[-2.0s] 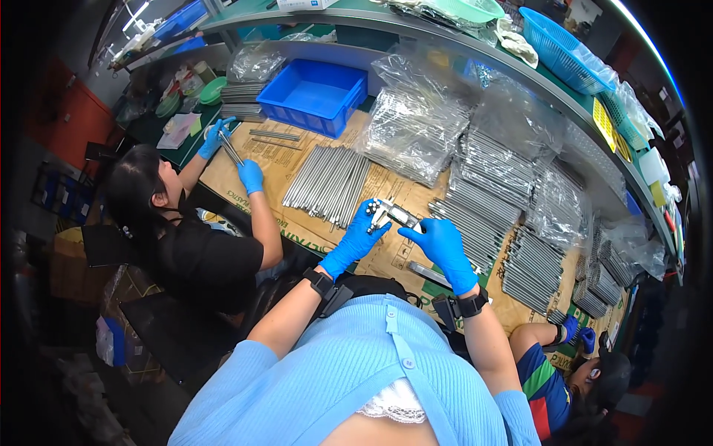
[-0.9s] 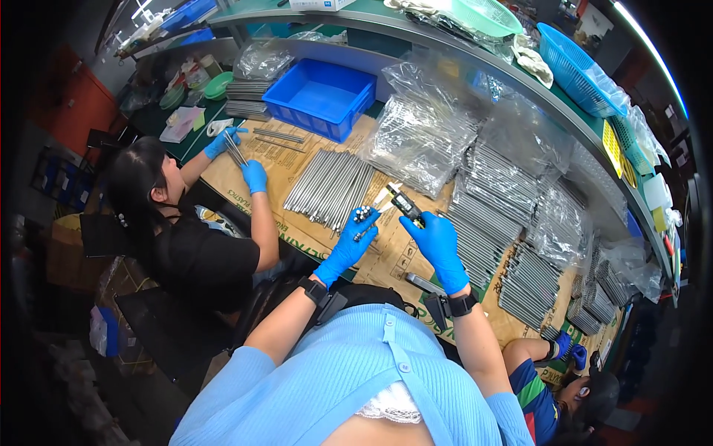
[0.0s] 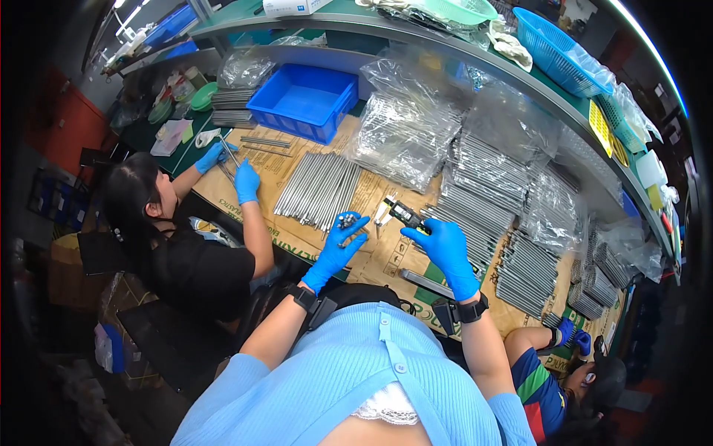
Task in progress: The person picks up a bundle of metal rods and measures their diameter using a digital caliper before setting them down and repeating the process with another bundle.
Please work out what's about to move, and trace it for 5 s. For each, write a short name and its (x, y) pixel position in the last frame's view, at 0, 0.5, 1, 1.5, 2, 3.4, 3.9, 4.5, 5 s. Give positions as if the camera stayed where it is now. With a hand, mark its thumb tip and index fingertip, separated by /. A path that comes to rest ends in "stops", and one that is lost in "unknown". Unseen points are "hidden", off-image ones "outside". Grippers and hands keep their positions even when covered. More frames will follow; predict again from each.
digital caliper: (403, 214) (391, 196) (379, 224) (381, 225) (403, 215) (478, 322) (471, 306) (461, 270) (456, 279)
bundle of metal rods: (348, 225) (353, 220) (360, 212) (361, 215) (342, 227) (466, 234) hidden hidden hidden
left hand: (364, 239)/(366, 220) (367, 229)/(371, 213) (374, 227)/(367, 201) (377, 230)/(367, 202) (359, 236)/(362, 222) (479, 250)/(485, 246) (461, 273)/(477, 262) (346, 209)/(337, 203) (347, 209)/(341, 207)
right hand: (403, 233)/(425, 236) (388, 212)/(407, 217) (381, 242)/(404, 244) (382, 245)/(407, 244) (399, 233)/(423, 236) (472, 329)/(471, 341) (465, 317)/(469, 328) (458, 281)/(466, 291) (454, 294)/(462, 302)

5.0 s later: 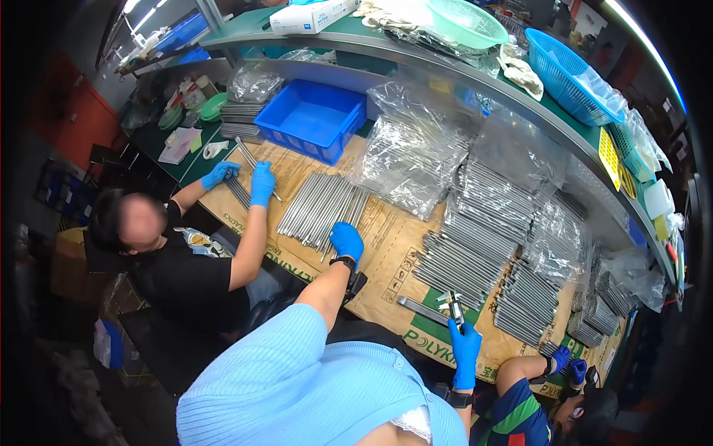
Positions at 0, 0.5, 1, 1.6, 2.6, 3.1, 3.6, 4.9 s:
digital caliper: (456, 309) (452, 320) (435, 280) (362, 232) (395, 231) (391, 242) (393, 243) (380, 236)
bundle of metal rods: (348, 224) (361, 223) (348, 256) (367, 252) (358, 253) (358, 257) (358, 258) (353, 256)
left hand: (352, 232)/(346, 229) (358, 231)/(354, 229) (358, 259)/(356, 264) (383, 261)/(384, 246) (367, 249)/(368, 241) (367, 254)/(368, 244) (367, 255)/(369, 245) (365, 249)/(360, 246)
right hand: (451, 324)/(460, 332) (446, 331)/(454, 339) (427, 293)/(432, 300) (352, 252)/(365, 243) (394, 252)/(408, 240) (394, 260)/(406, 251) (393, 262)/(410, 257) (382, 253)/(401, 248)

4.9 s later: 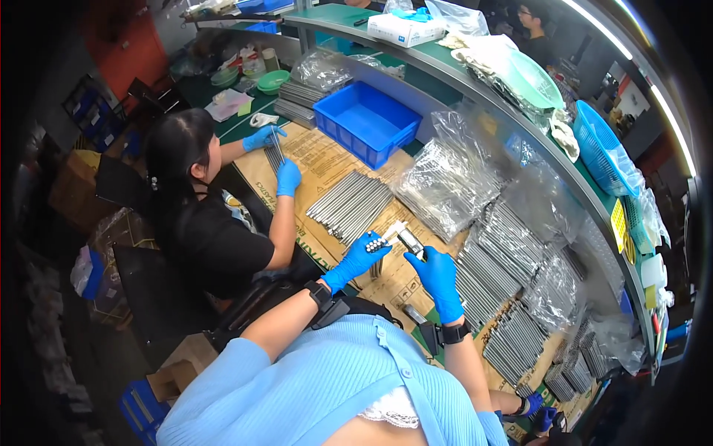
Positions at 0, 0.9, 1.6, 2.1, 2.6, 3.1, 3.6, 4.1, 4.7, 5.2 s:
right hand: (407, 255)/(424, 256) (412, 247)/(430, 243) (408, 258)/(425, 262) (410, 262)/(429, 267) (418, 260)/(436, 267) (403, 246)/(423, 249) (405, 259)/(422, 263) (416, 254)/(434, 261) (405, 244)/(422, 247) (404, 260)/(421, 266)

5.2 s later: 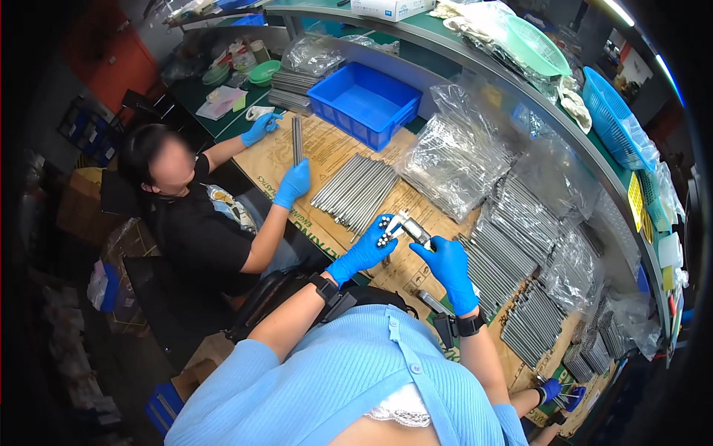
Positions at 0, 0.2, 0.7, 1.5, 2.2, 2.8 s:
digital caliper: (414, 230) (414, 232) (434, 220) (415, 232) (432, 223) (423, 230)
bundle of metal rods: (384, 236) (384, 238) (373, 245) (384, 236) (369, 246) (383, 236)
left hand: (394, 242)/(396, 219) (395, 243)/(396, 219) (390, 255)/(397, 239) (399, 241)/(394, 224) (385, 254)/(391, 237) (397, 243)/(400, 222)
right hand: (413, 247)/(432, 252) (414, 248)/(433, 255) (431, 235)/(452, 243) (413, 247)/(433, 254) (429, 239)/(450, 248) (419, 244)/(438, 249)

